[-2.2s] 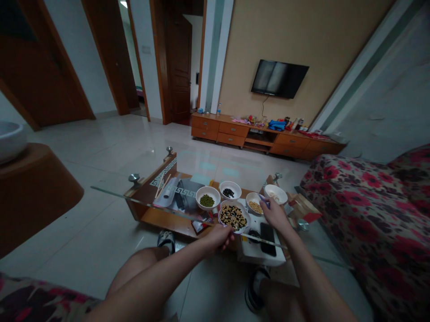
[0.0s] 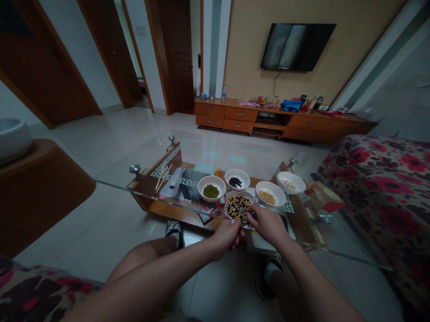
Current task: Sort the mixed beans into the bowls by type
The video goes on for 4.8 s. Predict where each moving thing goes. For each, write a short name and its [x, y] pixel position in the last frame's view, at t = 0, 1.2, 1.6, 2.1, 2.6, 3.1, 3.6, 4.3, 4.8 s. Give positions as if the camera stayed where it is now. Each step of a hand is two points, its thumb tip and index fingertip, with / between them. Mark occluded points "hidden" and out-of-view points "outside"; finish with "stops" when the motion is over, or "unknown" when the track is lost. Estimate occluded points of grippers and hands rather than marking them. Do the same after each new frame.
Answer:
small purple spoon: [249, 213] [268, 199] [285, 199] [260, 208] [259, 212] [257, 212] [257, 212] [257, 212] [280, 202]
right hand: [248, 213]/[249, 214] [264, 200]/[265, 201] [281, 197]/[283, 198] [258, 209]/[258, 209] [258, 212]/[259, 213] [257, 214]/[259, 215] [257, 214]/[259, 215] [257, 214]/[258, 215] [276, 202]/[277, 202]

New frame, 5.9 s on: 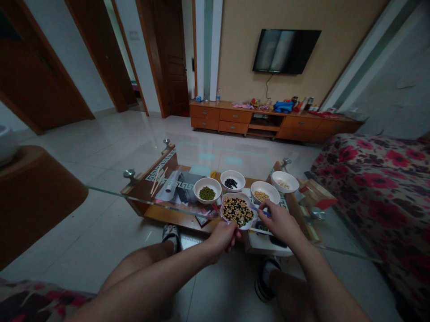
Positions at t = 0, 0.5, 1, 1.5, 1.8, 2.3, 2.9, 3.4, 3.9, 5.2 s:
small purple spoon: [261, 209] [257, 213] [256, 215] [255, 214] [255, 214] [257, 213] [277, 200] [278, 200] [260, 212] [254, 215]
right hand: [259, 210]/[261, 211] [255, 215]/[257, 216] [255, 216]/[257, 217] [254, 216]/[256, 217] [254, 217]/[256, 217] [255, 215]/[256, 216] [275, 199]/[277, 200] [275, 198]/[278, 200] [257, 214]/[259, 215] [253, 217]/[254, 220]

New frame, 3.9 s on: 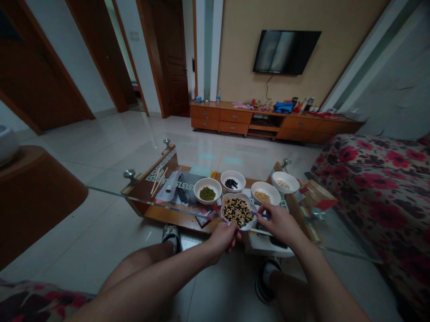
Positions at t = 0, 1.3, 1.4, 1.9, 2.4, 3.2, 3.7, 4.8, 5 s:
small purple spoon: [260, 213] [254, 216] [254, 216] [253, 216] [251, 208] [227, 192] [247, 202] [255, 214] [254, 215]
right hand: [258, 214]/[260, 216] [253, 218]/[255, 220] [253, 218]/[254, 221] [253, 218]/[254, 220] [249, 208]/[248, 209] [227, 195]/[227, 195] [247, 203]/[247, 204] [254, 216]/[255, 217] [255, 216]/[256, 218]

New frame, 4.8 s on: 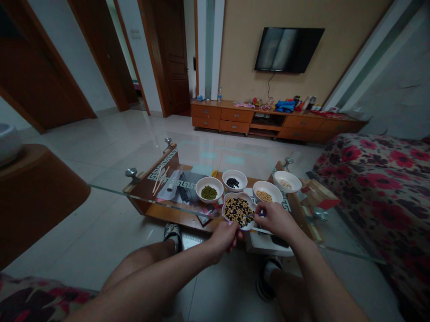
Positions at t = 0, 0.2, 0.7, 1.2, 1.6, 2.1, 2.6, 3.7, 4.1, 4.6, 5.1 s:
small purple spoon: [257, 213] [256, 214] [255, 214] [255, 214] [255, 214] [254, 213] [254, 212] [252, 213] [252, 212] [275, 196] [278, 196]
right hand: [256, 215]/[257, 216] [257, 216]/[257, 217] [256, 216]/[257, 218] [256, 216]/[256, 218] [255, 216]/[256, 218] [255, 216]/[256, 217] [253, 213]/[254, 215] [253, 215]/[253, 215] [252, 214]/[252, 216] [272, 195]/[273, 196] [276, 194]/[279, 197]

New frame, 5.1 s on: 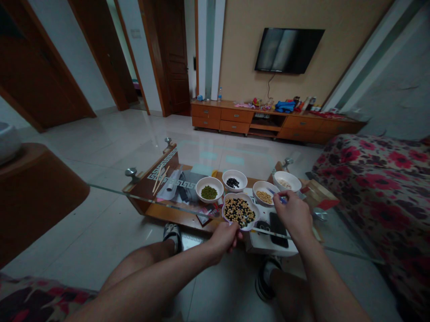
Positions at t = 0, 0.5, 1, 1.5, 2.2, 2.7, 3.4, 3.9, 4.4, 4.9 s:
small purple spoon: [278, 197] [259, 206] [251, 211] [248, 212] [248, 212] [247, 212] [247, 208] [243, 197] [281, 195] [284, 194]
right hand: [277, 195]/[279, 197] [257, 206]/[259, 207] [249, 212]/[251, 213] [248, 214]/[249, 215] [247, 215]/[248, 215] [247, 215]/[248, 216] [246, 209]/[246, 210] [241, 199]/[240, 200] [279, 194]/[281, 197] [280, 192]/[284, 194]

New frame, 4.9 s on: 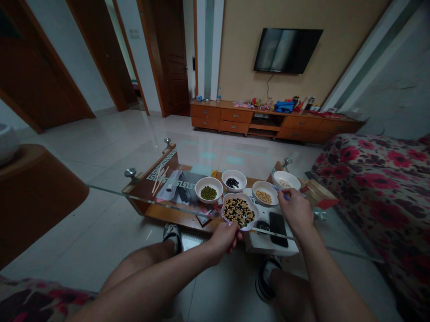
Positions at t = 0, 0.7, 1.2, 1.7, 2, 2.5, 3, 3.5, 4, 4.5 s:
small purple spoon: [283, 194] [254, 206] [253, 207] [244, 208] [242, 208] [241, 209] [242, 209] [242, 206] [236, 193] [237, 193]
right hand: [279, 192]/[283, 194] [253, 207]/[255, 208] [252, 210]/[253, 211] [245, 210]/[244, 209] [244, 210]/[244, 209] [242, 210]/[242, 210] [243, 210]/[243, 211] [244, 207]/[242, 208] [232, 196]/[230, 195] [233, 196]/[232, 196]

